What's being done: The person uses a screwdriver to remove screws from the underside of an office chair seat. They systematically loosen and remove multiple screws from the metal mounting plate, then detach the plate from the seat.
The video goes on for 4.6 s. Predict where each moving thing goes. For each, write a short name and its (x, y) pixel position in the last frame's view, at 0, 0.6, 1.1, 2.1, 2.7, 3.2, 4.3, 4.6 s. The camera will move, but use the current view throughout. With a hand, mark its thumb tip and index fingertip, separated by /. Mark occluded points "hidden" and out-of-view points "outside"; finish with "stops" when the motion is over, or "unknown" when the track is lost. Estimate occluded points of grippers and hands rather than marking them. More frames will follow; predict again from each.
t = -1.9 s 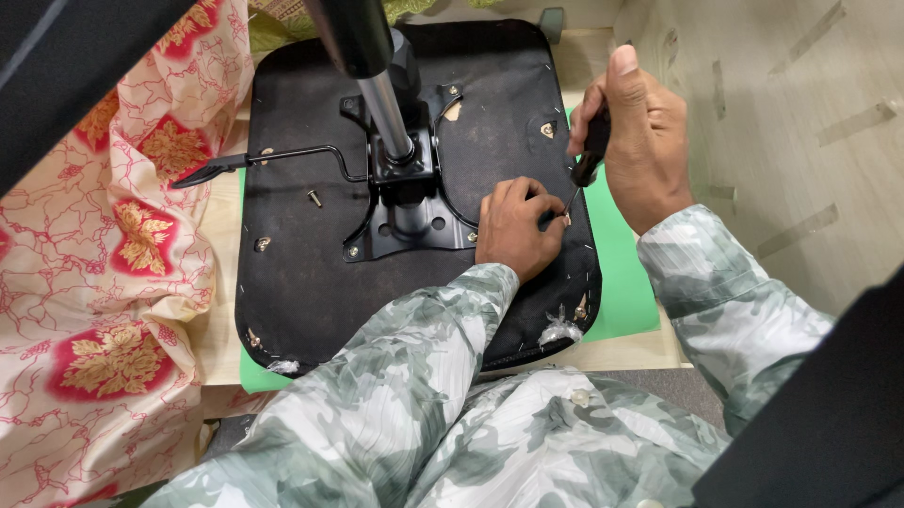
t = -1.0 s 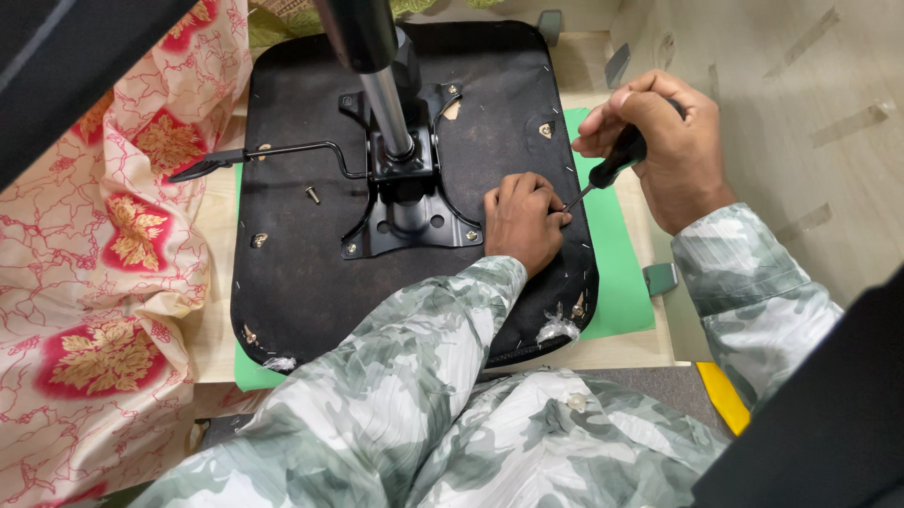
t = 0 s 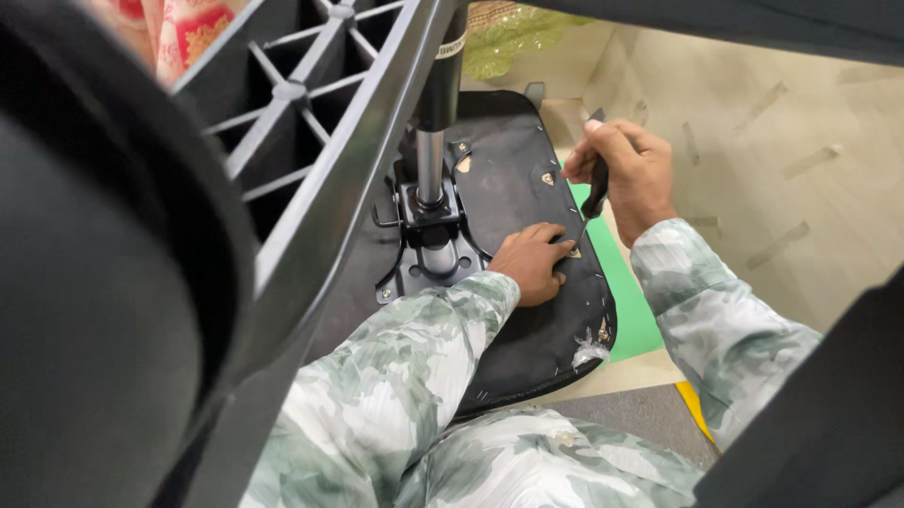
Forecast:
black-handled screwdriver: (597, 190) (611, 205) (596, 204) (580, 223) (588, 207) (570, 211) (590, 216) (599, 216)
small metal screw: (576, 250) (572, 261) (568, 261) (552, 267) (555, 266) stops
left hand: (557, 279)/(572, 242) (556, 295)/(566, 255) (562, 280)/(563, 257) (555, 269)/(547, 263) stops
right hand: (598, 125)/(586, 150) (646, 146)/(620, 158) (597, 151)/(596, 163) (571, 173)/(585, 190) (613, 144)/(584, 166) (564, 168)/(564, 184) (584, 158)/(601, 173) (601, 148)/(594, 190)

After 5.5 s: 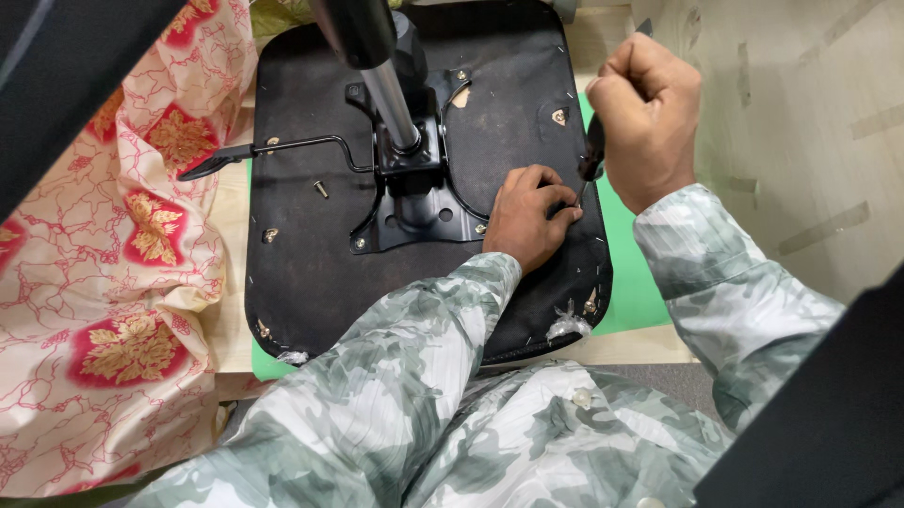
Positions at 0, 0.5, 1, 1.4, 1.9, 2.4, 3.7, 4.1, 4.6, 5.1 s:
black-handled screwdriver: (592, 152) (608, 140) (625, 143) (627, 148) (615, 147) (618, 159) (635, 147) (623, 154) (604, 155) (617, 144)
right hand: (597, 77)/(599, 98) (627, 27)/(608, 95) (653, 60)/(629, 91) (632, 71)/(611, 84) (656, 45)/(612, 80) (620, 95)/(642, 123) (664, 57)/(655, 62) (663, 32)/(628, 108) (596, 89)/(614, 104) (639, 24)/(615, 90)

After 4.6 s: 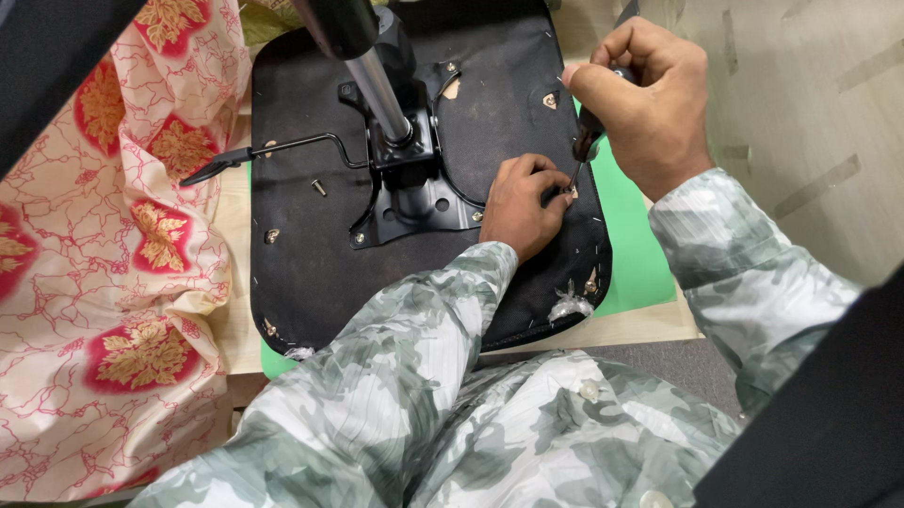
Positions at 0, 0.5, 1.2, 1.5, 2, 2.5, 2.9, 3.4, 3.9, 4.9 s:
black-handled screwdriver: (588, 133) (599, 120) (625, 133) (625, 129) (598, 127) (600, 116) (611, 128) (581, 123) (575, 140) (608, 123)
right hand: (574, 67)/(594, 80) outside/(595, 67) (638, 53)/(629, 71) (654, 19)/(627, 86) (607, 66)/(615, 89) (634, 1)/(595, 47) (616, 57)/(634, 70) (585, 13)/(568, 79) (564, 92)/(553, 100) (606, 42)/(620, 69)

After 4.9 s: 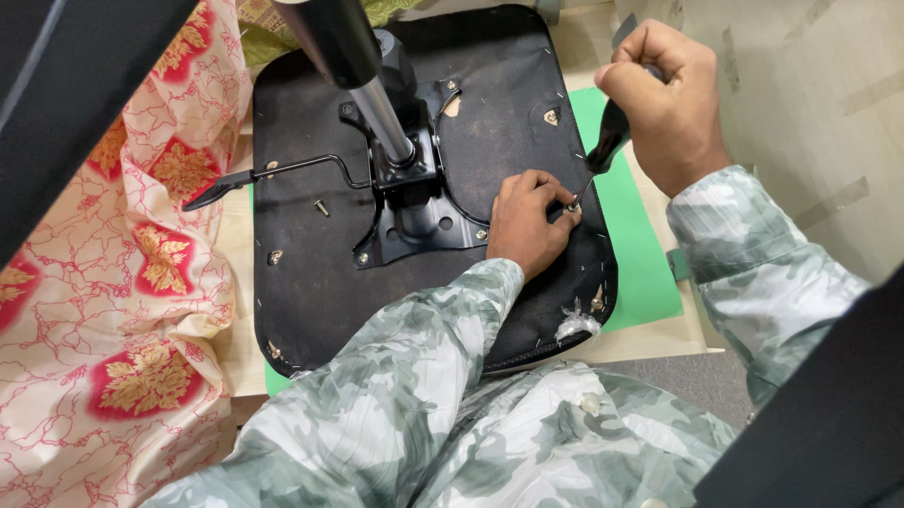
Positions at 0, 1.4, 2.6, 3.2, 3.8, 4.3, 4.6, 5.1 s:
black-handled screwdriver: (609, 143) (614, 142) (613, 152) (605, 141) (606, 140) (604, 149) (588, 149) (596, 135)
right hand: (606, 65)/(621, 91) (624, 41)/(609, 75) (623, 53)/(606, 107) (604, 65)/(615, 89) (653, 26)/(604, 69) (601, 76)/(601, 96) (581, 55)/(566, 103) (620, 57)/(586, 83)

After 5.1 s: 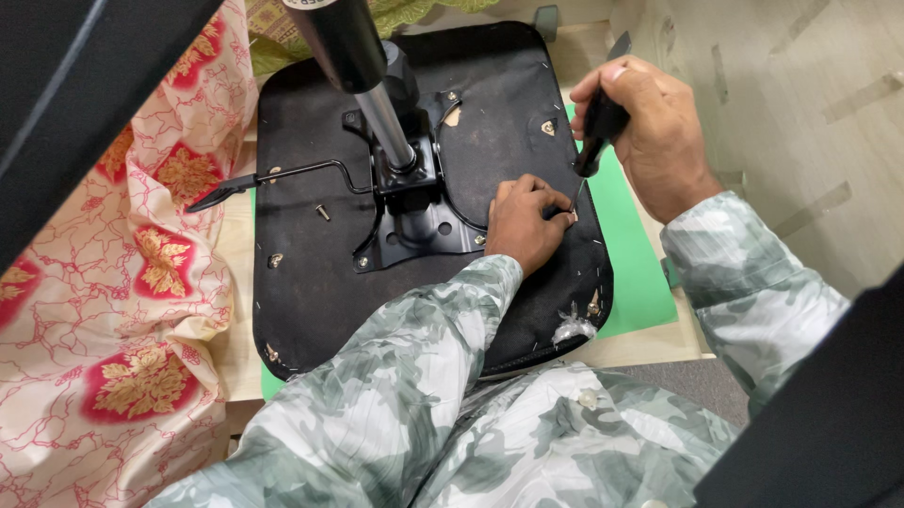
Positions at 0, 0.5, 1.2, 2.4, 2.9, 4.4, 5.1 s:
black-handled screwdriver: (593, 144) (609, 156) (615, 152) (610, 159) (602, 149) (583, 160) (598, 152)
right hand: (618, 71)/(584, 94) (618, 78)/(615, 92) (633, 88)/(620, 105) (601, 95)/(613, 111) (635, 69)/(597, 98) (584, 93)/(577, 112) (631, 64)/(588, 103)

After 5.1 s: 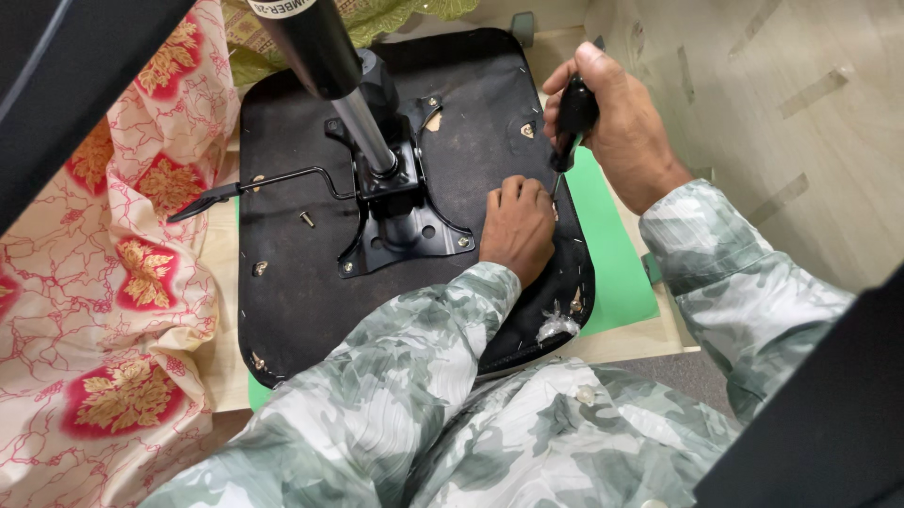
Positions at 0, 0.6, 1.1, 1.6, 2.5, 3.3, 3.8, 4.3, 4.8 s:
black-handled screwdriver: (568, 143) (580, 141) (655, 129) (565, 249) (570, 266) stops
right hand: (594, 53)/(556, 95) (587, 54)/(575, 72) outside/(673, 52) (605, 171)/(600, 193) (591, 183)/(586, 205) (591, 183)/(584, 207) stops

